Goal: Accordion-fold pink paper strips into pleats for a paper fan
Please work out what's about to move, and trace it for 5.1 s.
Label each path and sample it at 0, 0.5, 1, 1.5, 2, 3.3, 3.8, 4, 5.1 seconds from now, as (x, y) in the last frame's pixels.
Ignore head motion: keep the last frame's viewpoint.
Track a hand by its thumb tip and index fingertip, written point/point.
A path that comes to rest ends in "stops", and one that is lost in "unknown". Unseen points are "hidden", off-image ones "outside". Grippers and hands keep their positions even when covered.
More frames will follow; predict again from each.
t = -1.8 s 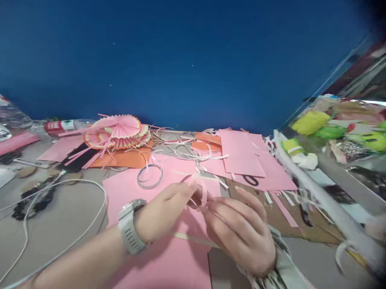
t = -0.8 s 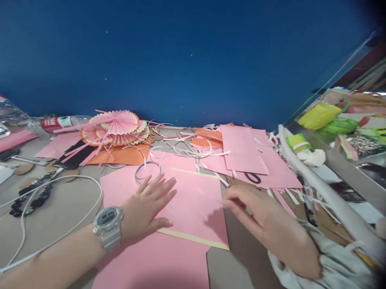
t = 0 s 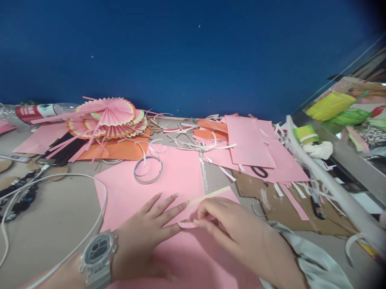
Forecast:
pink paper sheet with yellow edges: (198, 245) (191, 249) (191, 255) (193, 257) (191, 255) hidden hidden hidden (190, 259)
narrow pink paper strip: (188, 225) (189, 218) (190, 213) (187, 220) (192, 211) (199, 207) stops
left hand: (171, 276)/(190, 222) (174, 272)/(191, 221) (175, 272)/(191, 221) (178, 276)/(193, 222) (175, 266)/(189, 216) unknown
right hand: (203, 218)/(206, 227) (199, 203)/(203, 209) (204, 206)/(208, 212) (200, 210)/(204, 218) (199, 206)/(203, 212) (199, 203)/(205, 210) stops

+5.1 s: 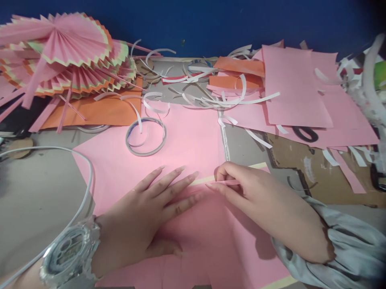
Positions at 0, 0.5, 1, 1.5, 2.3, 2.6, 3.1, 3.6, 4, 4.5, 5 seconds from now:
pink paper sheet with yellow edges: (208, 242) (207, 235) (208, 232) (207, 233) (206, 235) (206, 236) (207, 237) (208, 237) (207, 238) (208, 238) (208, 243)
right hand: (217, 181)/(228, 188) (215, 182)/(224, 186) (217, 183)/(227, 188) (218, 182)/(227, 187) (219, 181)/(228, 186) (221, 181)/(227, 187) (222, 180)/(226, 186) (223, 180)/(227, 186) (224, 179)/(228, 186) (225, 175)/(228, 184) (228, 175)/(244, 188)

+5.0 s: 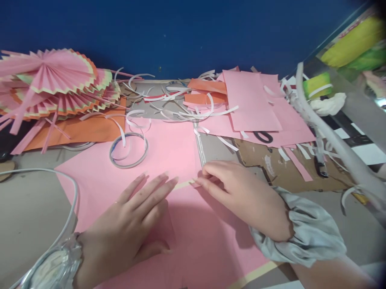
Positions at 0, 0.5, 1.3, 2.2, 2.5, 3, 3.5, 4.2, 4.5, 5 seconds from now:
left hand: (174, 244)/(179, 191) (176, 247)/(182, 192) (178, 260)/(184, 195) unknown
right hand: (201, 177)/(214, 187) (202, 179)/(213, 187) (197, 186)/(202, 193) (199, 186)/(203, 193) (198, 186)/(202, 194) stops

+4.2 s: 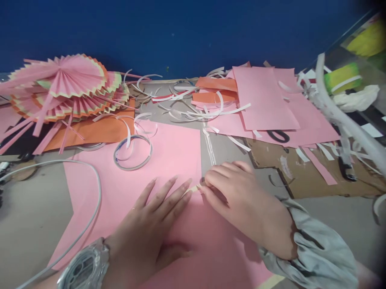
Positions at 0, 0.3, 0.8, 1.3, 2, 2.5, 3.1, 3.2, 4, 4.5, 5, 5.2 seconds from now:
right hand: (205, 183)/(211, 193) (207, 184)/(212, 192) (206, 185)/(212, 194) (206, 181)/(211, 189) (212, 177)/(219, 187) (207, 184)/(215, 194) (208, 182)/(212, 193) (207, 182)/(212, 192) (214, 181)/(217, 190) (208, 182)/(218, 189) (212, 180)/(218, 189) (213, 181)/(219, 189)

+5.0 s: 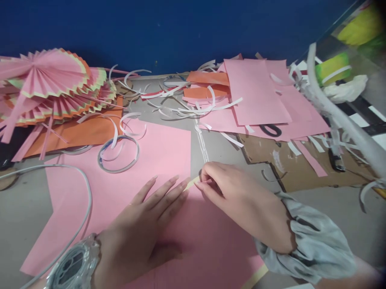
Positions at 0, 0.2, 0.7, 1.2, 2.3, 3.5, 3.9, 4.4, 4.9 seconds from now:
right hand: (205, 179)/(211, 188) (206, 180)/(212, 188) (207, 178)/(212, 187) (206, 178)/(211, 187) (206, 189)/(204, 197) (206, 187)/(211, 194) (202, 184)/(207, 192) (201, 183)/(205, 191) (203, 183)/(204, 190)

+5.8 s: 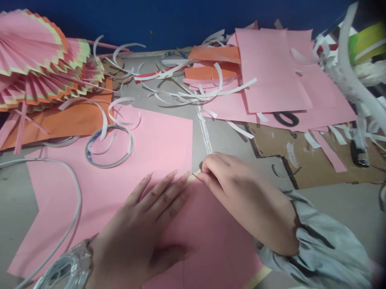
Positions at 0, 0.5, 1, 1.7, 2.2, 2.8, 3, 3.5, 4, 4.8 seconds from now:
left hand: (189, 250)/(192, 191) (188, 251)/(189, 191) (190, 251)/(190, 191) (189, 250)/(190, 191) (188, 245)/(189, 183) (186, 237)/(185, 180) (187, 238)/(186, 179) (187, 234)/(186, 178) (187, 238)/(188, 184) (186, 238)/(189, 186)
right hand: (207, 173)/(209, 183) (207, 175)/(209, 184) (208, 175)/(209, 183) (211, 179)/(210, 187) (200, 176)/(201, 185) (197, 176)/(197, 183) (199, 185)/(197, 190) (200, 190)/(197, 196) (202, 176)/(201, 183) (200, 175)/(201, 183)

